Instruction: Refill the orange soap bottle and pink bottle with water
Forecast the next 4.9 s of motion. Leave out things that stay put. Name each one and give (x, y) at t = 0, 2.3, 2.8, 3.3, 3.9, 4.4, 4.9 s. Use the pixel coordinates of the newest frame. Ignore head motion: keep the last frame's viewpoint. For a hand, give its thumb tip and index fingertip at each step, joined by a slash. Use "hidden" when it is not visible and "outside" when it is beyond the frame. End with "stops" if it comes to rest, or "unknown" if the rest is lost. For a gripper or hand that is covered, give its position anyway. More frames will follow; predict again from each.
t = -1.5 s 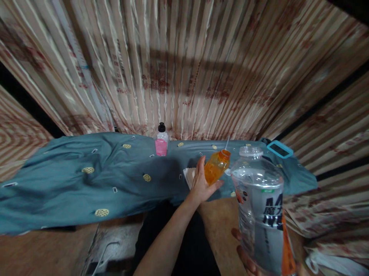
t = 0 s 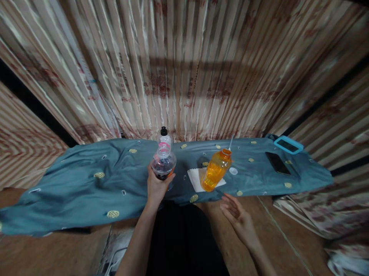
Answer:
orange soap bottle: (216, 170) (215, 162) stops
orange pump head with tube: (230, 145) hidden outside (238, 140) (225, 146) (227, 144) (229, 143)
left hand: (173, 173)/(156, 160) (218, 177)/(206, 157) stops

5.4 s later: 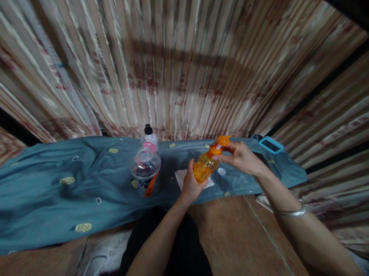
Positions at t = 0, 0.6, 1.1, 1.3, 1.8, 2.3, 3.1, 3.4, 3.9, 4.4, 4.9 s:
right hand: (211, 158)/(211, 152) (210, 158)/(212, 152) (212, 161)/(210, 149) (212, 158)/(210, 153) (211, 159)/(210, 151) (212, 158)/(210, 153) (212, 159)/(213, 144) (209, 156)/(210, 153) (210, 159)/(213, 145) stops

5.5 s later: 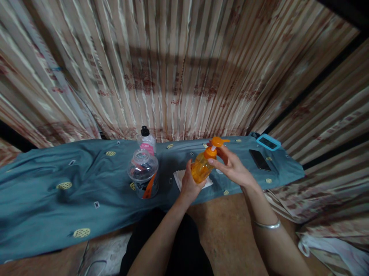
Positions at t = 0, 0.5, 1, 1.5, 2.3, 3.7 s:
orange pump head with tube: (214, 147) (214, 146) (214, 146) (214, 145) (214, 147) (206, 144)
white paper tissue: (181, 179) (181, 179) (181, 179) (181, 179) (181, 179) (221, 181)
left hand: (206, 181)/(192, 160) (205, 181)/(192, 160) (204, 180)/(193, 160) (205, 180)/(194, 160) (207, 179)/(195, 159) (198, 177)/(187, 159)
right hand: (206, 160)/(207, 149) (206, 158)/(205, 150) (205, 156)/(204, 150) (202, 154)/(205, 149) (204, 154)/(210, 147) (232, 172)/(227, 174)

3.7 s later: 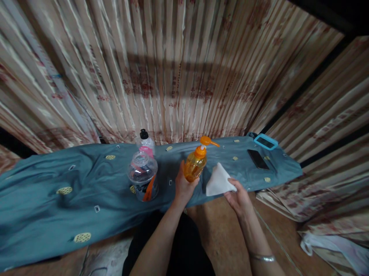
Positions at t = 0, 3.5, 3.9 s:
white paper tissue: (219, 181) (203, 158) (204, 177)
right hand: (231, 172)/(225, 174) (198, 159)/(198, 149) (194, 178)/(192, 172)

